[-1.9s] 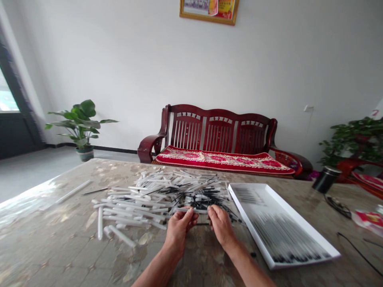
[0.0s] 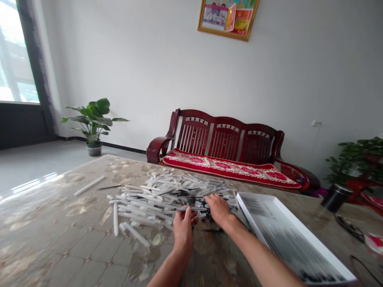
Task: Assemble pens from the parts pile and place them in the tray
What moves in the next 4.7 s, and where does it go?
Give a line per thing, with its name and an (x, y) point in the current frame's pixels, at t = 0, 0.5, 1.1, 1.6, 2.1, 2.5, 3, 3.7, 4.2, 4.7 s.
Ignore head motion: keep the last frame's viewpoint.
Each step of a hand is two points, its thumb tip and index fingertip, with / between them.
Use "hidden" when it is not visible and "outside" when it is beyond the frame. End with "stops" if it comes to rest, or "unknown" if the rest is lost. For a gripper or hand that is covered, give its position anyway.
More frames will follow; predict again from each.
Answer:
translucent white pen barrel: (191, 210) (191, 209) (192, 208) (197, 209) (203, 211) (216, 217) (277, 217) hidden hidden hidden
clear pen cap: hidden hidden (216, 204) (214, 209) (216, 214) (231, 219) hidden hidden hidden hidden
left hand: (191, 204)/(189, 208) (192, 204)/(189, 208) (192, 205)/(189, 208) (197, 207)/(193, 209) (204, 211)/(199, 210) (214, 219)/(207, 212) (211, 223)/(209, 223) (209, 239)/(215, 239) (213, 240)/(219, 231) (213, 233)/(219, 223)
right hand: (212, 203)/(205, 203) (212, 206)/(208, 206) (214, 202)/(217, 202) (212, 208)/(213, 208) (215, 211)/(215, 213) (233, 218)/(229, 217) (274, 217)/(270, 216) (240, 204)/(235, 205) (185, 206)/(183, 205) (188, 211)/(186, 205)

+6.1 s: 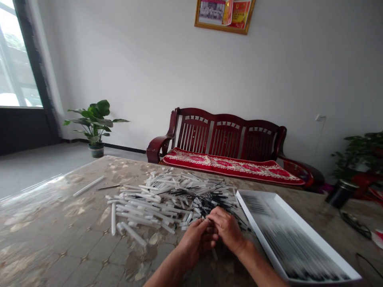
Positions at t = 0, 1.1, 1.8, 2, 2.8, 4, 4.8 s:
translucent white pen barrel: (209, 225) (212, 235) (199, 217) (201, 216) (204, 219) (203, 215) (202, 213)
thin pen ink refill: hidden hidden (240, 207) (237, 208) (222, 218) hidden hidden
left hand: (211, 218)/(210, 224) (211, 237)/(214, 239) (203, 221)/(205, 222) (203, 218)/(205, 218) (208, 221)/(210, 220) (202, 212)/(202, 215) (199, 211)/(199, 211)
right hand: (213, 219)/(205, 221) (225, 220)/(219, 220) (235, 208)/(233, 210) (234, 208)/(231, 210) (218, 217)/(218, 212) (218, 220)/(214, 220) (217, 217)/(217, 213)

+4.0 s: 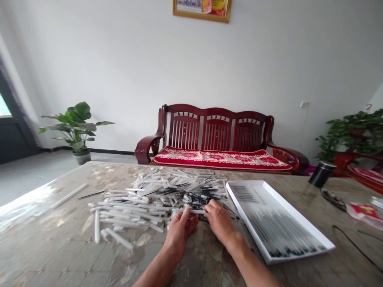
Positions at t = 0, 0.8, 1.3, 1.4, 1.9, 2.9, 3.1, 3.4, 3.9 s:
right hand: (207, 213)/(203, 214) (205, 210)/(205, 207) (208, 211)/(202, 205) (208, 209)/(201, 204) (210, 210)/(207, 215) (206, 208)/(205, 215) (208, 206)/(207, 220) stops

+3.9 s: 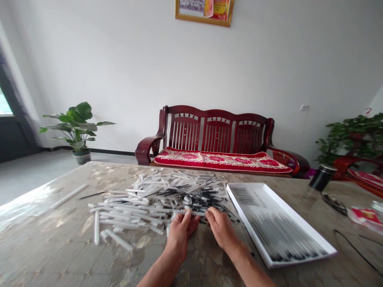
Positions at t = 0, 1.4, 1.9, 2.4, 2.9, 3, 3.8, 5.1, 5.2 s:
translucent white pen barrel: (191, 213) (194, 207) (198, 209) (199, 213) (207, 215) (209, 218) (269, 206) hidden hidden
clear pen cap: hidden (207, 190) (208, 195) (207, 203) (215, 210) hidden hidden hidden hidden
left hand: (193, 210)/(190, 214) (197, 209)/(201, 215) (200, 213)/(203, 209) (200, 217)/(204, 214) (201, 221)/(205, 218) (203, 224)/(207, 221) (204, 237)/(202, 249) unknown
right hand: (206, 210)/(207, 223) (207, 193)/(205, 191) (207, 193)/(208, 193) (205, 201)/(207, 202) (212, 209)/(210, 207) (214, 216)/(210, 215) (266, 207)/(262, 208) (168, 212)/(170, 205) (165, 211)/(168, 202)

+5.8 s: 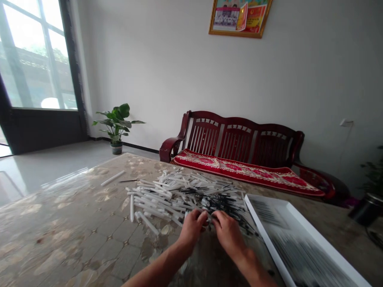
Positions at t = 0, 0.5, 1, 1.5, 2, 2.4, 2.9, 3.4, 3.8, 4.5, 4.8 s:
translucent white pen barrel: (205, 218) (204, 213) (203, 211) (204, 211) (204, 211) (201, 208) (205, 211) (212, 215) (208, 215) stops
thin pen ink refill: hidden hidden hidden hidden hidden (231, 215) (223, 217) (221, 217) hidden hidden hidden
left hand: (207, 214)/(208, 216) (207, 209)/(206, 212) (211, 209)/(208, 213) (211, 208)/(208, 213) (208, 207)/(205, 210) (202, 206)/(201, 206) (207, 208)/(204, 209) (217, 215)/(213, 216) (212, 217)/(212, 217) (211, 214)/(209, 214) (212, 214)/(209, 214)
right hand: (216, 219)/(210, 216) (253, 227)/(246, 223) (250, 230)/(243, 223) (250, 229)/(241, 224) (244, 221)/(241, 221) (234, 217)/(229, 216) (230, 219)/(224, 218) (227, 223)/(220, 212) (238, 214)/(232, 208) (229, 226)/(224, 225) (225, 222)/(223, 220)

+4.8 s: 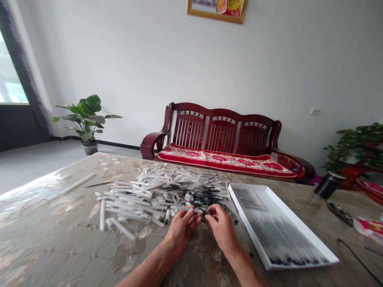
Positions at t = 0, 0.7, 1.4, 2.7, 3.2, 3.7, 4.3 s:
translucent white pen barrel: (191, 210) (193, 211) (195, 211) (194, 214) (197, 214) (193, 210) (183, 206)
left hand: (194, 209)/(191, 209) (198, 209)/(194, 210) (198, 210)/(196, 211) (199, 212)/(196, 216) (201, 214)/(198, 216) (198, 210)/(195, 211) (191, 204)/(186, 205)
right hand: (207, 215)/(206, 213) (209, 214)/(203, 209) (208, 211)/(203, 206) (208, 216)/(204, 210) (209, 214)/(206, 211) (212, 209)/(209, 208) (223, 212)/(218, 212)

